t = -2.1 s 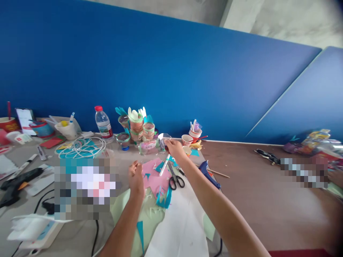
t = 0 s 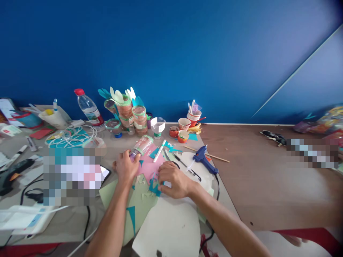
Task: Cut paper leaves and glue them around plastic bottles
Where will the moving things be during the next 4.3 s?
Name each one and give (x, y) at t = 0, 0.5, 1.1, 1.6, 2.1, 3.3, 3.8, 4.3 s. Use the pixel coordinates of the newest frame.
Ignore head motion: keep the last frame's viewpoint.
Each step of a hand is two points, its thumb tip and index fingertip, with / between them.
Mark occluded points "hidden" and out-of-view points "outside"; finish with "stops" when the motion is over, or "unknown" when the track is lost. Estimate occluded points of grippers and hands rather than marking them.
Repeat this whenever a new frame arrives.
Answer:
pink paper sheet: (151, 166) (151, 166) (150, 167) (148, 165) (146, 156) (148, 145) (152, 150) (151, 150)
clear plastic bottle with pink and green paper: (142, 147) (141, 147) (146, 148) (131, 142) (139, 142) stops
jagged teal paper scrap: (154, 153) (154, 153) (154, 153) (154, 148) (153, 143) hidden (154, 136) (156, 138)
left hand: (137, 154)/(130, 151) (130, 154)/(121, 148) (140, 154)/(132, 147) (129, 151)/(123, 148) (133, 155)/(131, 150) (151, 155)/(152, 153) (151, 156)/(152, 151) (146, 157)/(147, 152)
right hand: (158, 190)/(156, 188) (159, 184)/(156, 176) (155, 181)/(155, 181) (173, 161)/(171, 163) (179, 158)/(176, 158) (172, 163)/(172, 149) (172, 171)/(168, 158) (176, 164)/(174, 153)

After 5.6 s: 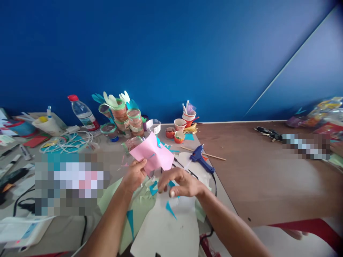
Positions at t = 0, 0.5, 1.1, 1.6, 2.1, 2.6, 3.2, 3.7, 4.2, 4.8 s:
pink paper sheet: (152, 153) (156, 155) (156, 154) (154, 160) (155, 159) (146, 145) (160, 148) (158, 148) (141, 147) (149, 142)
jagged teal paper scrap: (159, 142) (164, 141) (162, 140) (166, 150) (185, 141) (173, 226) stops
left hand: (147, 158)/(147, 159) (154, 163)/(158, 159) (150, 159)/(154, 158) (145, 160)/(148, 157) (135, 157)/(137, 152) (131, 152)/(134, 144) (155, 161)/(157, 160) (151, 160)/(150, 160) (141, 155)/(137, 161) (140, 156)/(138, 162)
right hand: (166, 194)/(159, 192) (162, 163)/(163, 158) (179, 152)/(177, 155) (163, 160)/(163, 156) (194, 144)/(195, 148) (172, 154)/(168, 155) (179, 152)/(178, 144) (180, 150)/(187, 139) (184, 147)/(183, 143) (166, 166)/(169, 163)

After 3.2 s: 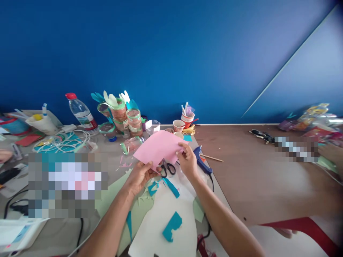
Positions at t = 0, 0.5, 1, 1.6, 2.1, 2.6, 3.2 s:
pink paper sheet: (159, 148) (157, 149) (141, 147) (149, 142) (152, 147) (156, 151) (142, 138)
black-handled scissors: (167, 167) (167, 167) (167, 167) (165, 170) (165, 166) (166, 169) (173, 159)
left hand: (154, 162)/(156, 160) (151, 160)/(149, 160) (140, 156)/(137, 161) (140, 156)/(137, 162) unknown
right hand: (178, 153)/(178, 145) (180, 151)/(186, 140) (183, 148)/(182, 144) (165, 167)/(168, 164) (165, 167)/(168, 166) (166, 169)/(166, 167) (175, 157)/(169, 157)

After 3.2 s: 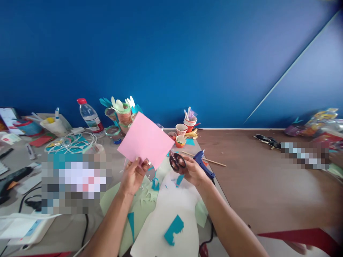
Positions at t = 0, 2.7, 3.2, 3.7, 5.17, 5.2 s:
pink paper sheet: (146, 141) hidden (147, 163) (147, 159) (157, 154) (157, 154)
black-handled scissors: (176, 161) (162, 181) (164, 181) (168, 175) (181, 159) (181, 159)
right hand: (178, 160)/(172, 160) (159, 187)/(158, 163) (160, 183)/(161, 162) (163, 176)/(163, 162) (173, 162)/(175, 161) (174, 161)/(175, 160)

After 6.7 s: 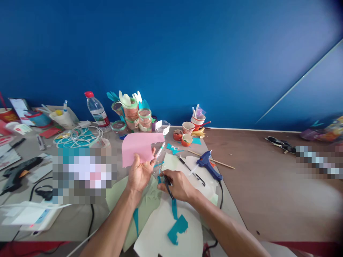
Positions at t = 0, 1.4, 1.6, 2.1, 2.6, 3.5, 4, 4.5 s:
pink paper sheet: (138, 148) (147, 151) (147, 151) (156, 153) (165, 152) (171, 153) (166, 150) hidden
black-handled scissors: (167, 183) (167, 175) (168, 175) (189, 157) (195, 155) (196, 157) (189, 160) (177, 184)
left hand: (137, 152)/(143, 144) (148, 153)/(165, 152) (147, 153)/(162, 151) (159, 159)/(167, 155) (158, 162)/(161, 152) (160, 161)/(160, 158) (168, 166)/(170, 162) unknown
right hand: (158, 187)/(159, 178) (158, 176)/(161, 171) (160, 175)/(163, 171) (185, 154)/(183, 151) (187, 156)/(189, 151) (190, 155)/(194, 150) (185, 158)/(189, 153) (182, 195)/(168, 190)

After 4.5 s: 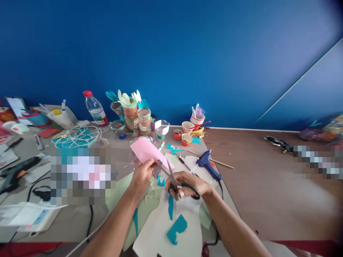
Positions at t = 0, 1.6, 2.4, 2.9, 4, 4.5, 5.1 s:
pink paper sheet: hidden hidden (144, 150) (149, 149) (151, 148) (150, 148) (144, 149)
black-handled scissors: (177, 183) (168, 181) (168, 178) (168, 177) (167, 175) (166, 175) (171, 180)
right hand: (182, 195)/(168, 190) (163, 191)/(162, 187) (163, 183)/(162, 184) (162, 182)/(162, 182) (159, 182)/(163, 181) (157, 182)/(163, 180) (169, 188)/(165, 187)

